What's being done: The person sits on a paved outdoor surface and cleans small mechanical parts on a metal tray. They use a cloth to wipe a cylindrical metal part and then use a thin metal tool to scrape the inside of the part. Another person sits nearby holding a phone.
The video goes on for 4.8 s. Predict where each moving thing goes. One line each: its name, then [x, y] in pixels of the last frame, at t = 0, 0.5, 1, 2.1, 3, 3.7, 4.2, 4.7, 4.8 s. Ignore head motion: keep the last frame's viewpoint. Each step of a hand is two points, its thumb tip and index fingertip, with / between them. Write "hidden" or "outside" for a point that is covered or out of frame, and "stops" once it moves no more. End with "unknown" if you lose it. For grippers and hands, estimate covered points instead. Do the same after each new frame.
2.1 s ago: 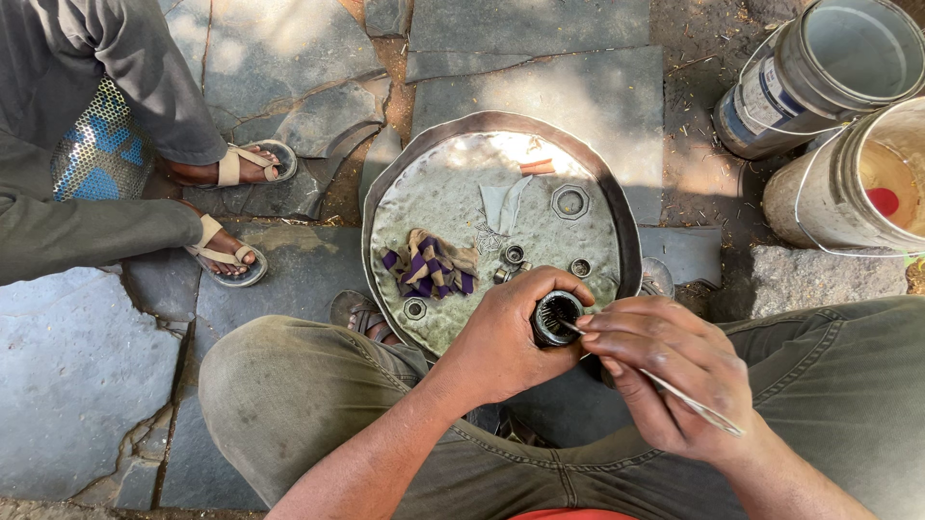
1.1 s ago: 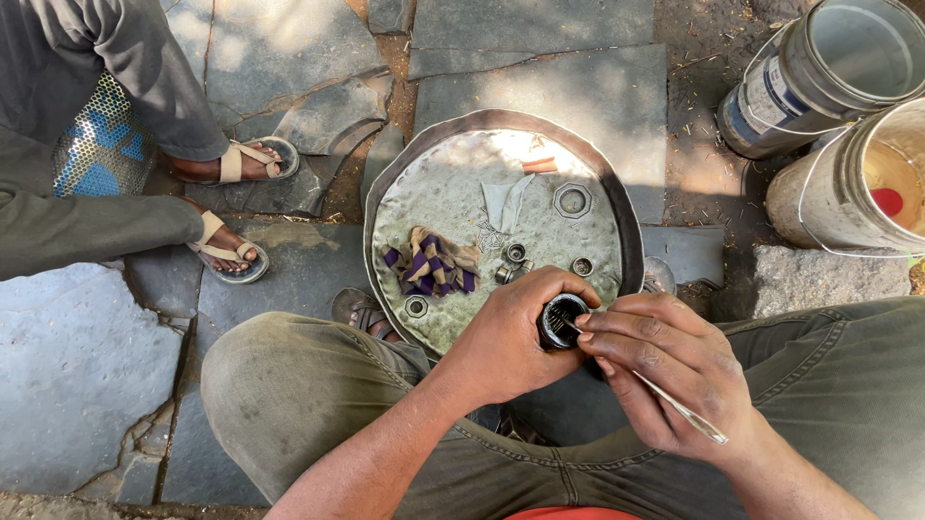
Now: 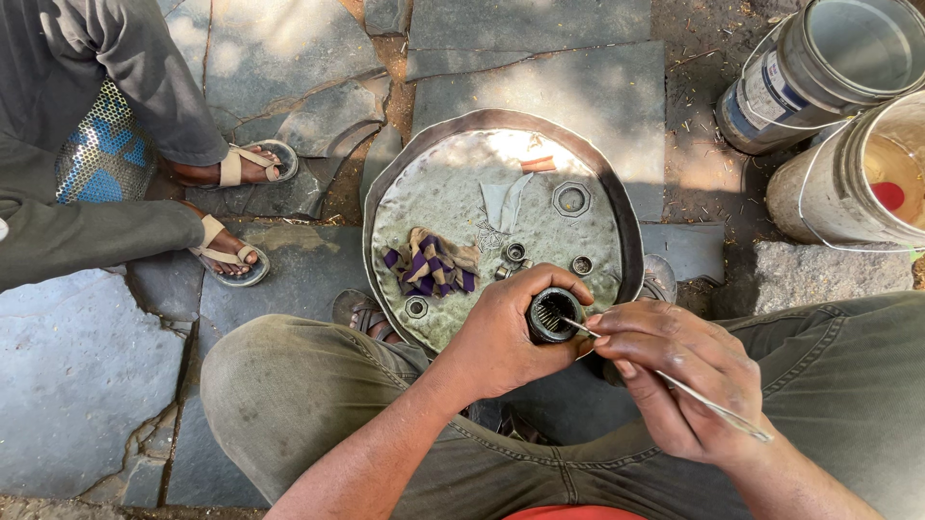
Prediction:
dark cylindrical metal part: [554, 316] [561, 323] [561, 323] [561, 321] [555, 317] [558, 321] [562, 327] [560, 308] [560, 297]
thin metal scraping tool: [665, 376] [652, 375] [662, 380] [669, 373] [660, 380] [654, 373] [651, 378] [733, 344] [731, 345]
left hand: [586, 349]/[582, 303] [589, 351]/[587, 307] [590, 355]/[589, 308] [590, 355]/[591, 308] [587, 357]/[593, 308] [587, 364]/[591, 311] [582, 368]/[598, 309] [592, 346]/[576, 281] [591, 336]/[586, 270]
right hand: [610, 353]/[607, 342] [606, 351]/[597, 335] [616, 352]/[607, 339] [613, 346]/[611, 334] [606, 353]/[605, 337] [606, 353]/[601, 338] [609, 361]/[599, 345] [671, 328]/[663, 314] [669, 329]/[661, 315]

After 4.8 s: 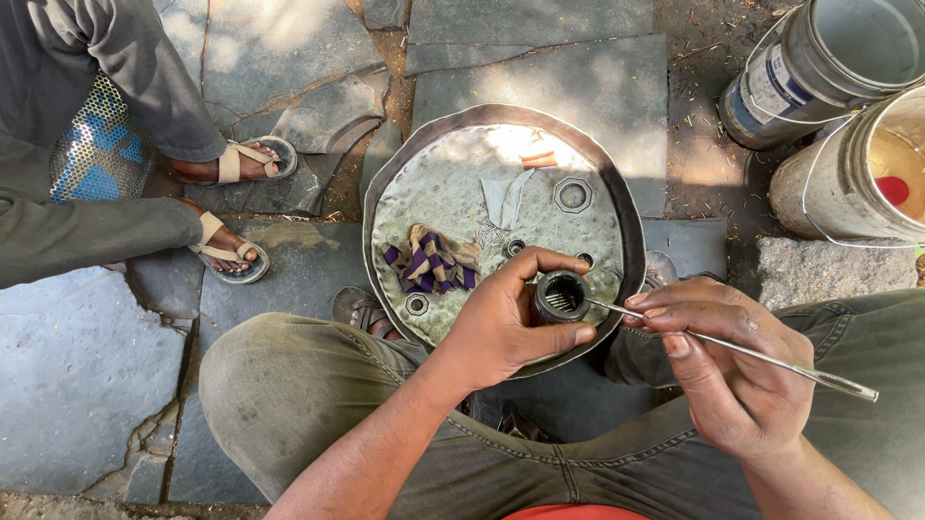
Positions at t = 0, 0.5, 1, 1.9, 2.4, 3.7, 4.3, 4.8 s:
thin metal scraping tool: [731, 347] [680, 355] [657, 356] [675, 352] [660, 371] [656, 370] [661, 368] [647, 369]
right hand: [668, 330]/[660, 316] [626, 331]/[623, 319] [616, 329]/[610, 317] [624, 334]/[614, 322] [613, 340]/[607, 332] [617, 339]/[605, 324] [617, 337]/[607, 326] [605, 347]/[598, 329]

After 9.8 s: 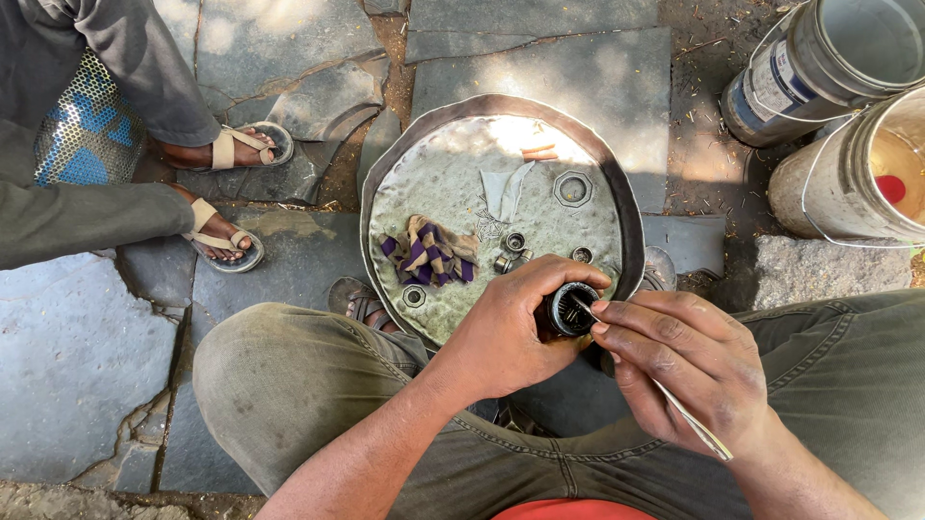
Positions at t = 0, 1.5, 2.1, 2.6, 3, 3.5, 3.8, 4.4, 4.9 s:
dark cylindrical metal part: [572, 309] [573, 311] [568, 285] [559, 289] [561, 296] [562, 297] stops
thin metal scraping tool: [650, 377] [665, 374] [708, 314] [699, 324] [668, 367] [652, 366] [655, 365] [655, 363] [664, 370]
left hand: [592, 341]/[601, 282] [593, 342]/[605, 280] [581, 326]/[585, 253] [587, 328]/[585, 264] [583, 326]/[587, 269] [590, 326]/[590, 266] [589, 326]/[592, 265] [594, 331]/[595, 271] [594, 331]/[599, 271]
right hand: [619, 347]/[604, 326] [617, 345]/[609, 331] [665, 314]/[646, 302] [658, 325]/[640, 311] [620, 334]/[618, 322] [615, 332]/[609, 320] [614, 331]/[609, 321] [611, 330]/[605, 315] [622, 331]/[615, 320]

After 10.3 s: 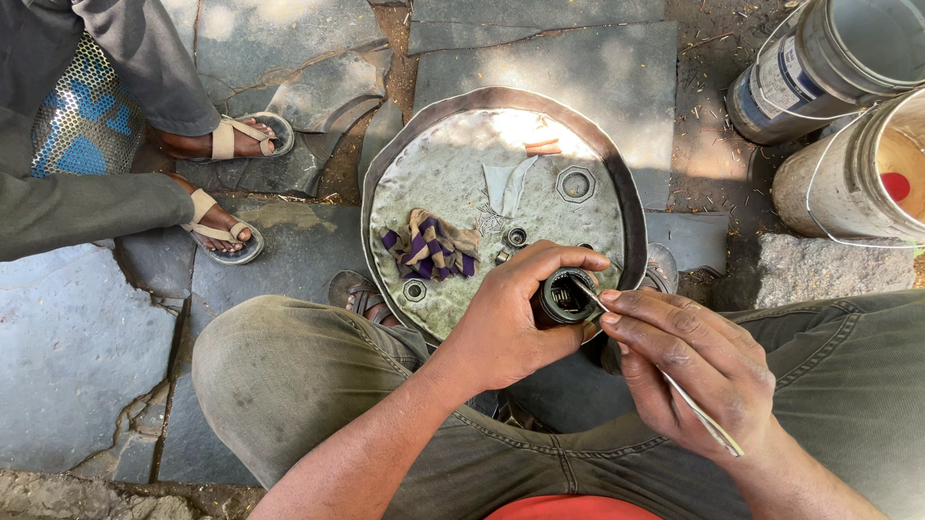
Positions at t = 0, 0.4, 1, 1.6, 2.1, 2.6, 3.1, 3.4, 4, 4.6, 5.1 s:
thin metal scraping tool: [656, 365] [674, 377] [662, 370] [689, 359] [697, 353] [675, 342] [675, 354] [656, 367] [653, 366] [665, 360] [661, 365]
right hand: [620, 335]/[612, 318] [625, 341]/[622, 329] [616, 336]/[608, 323] [629, 329]/[628, 321] [635, 325]/[634, 312] [625, 325]/[621, 310] [624, 328]/[621, 313] [618, 333]/[611, 318] [616, 332]/[611, 320] [624, 331]/[616, 316] [610, 332]/[602, 326]

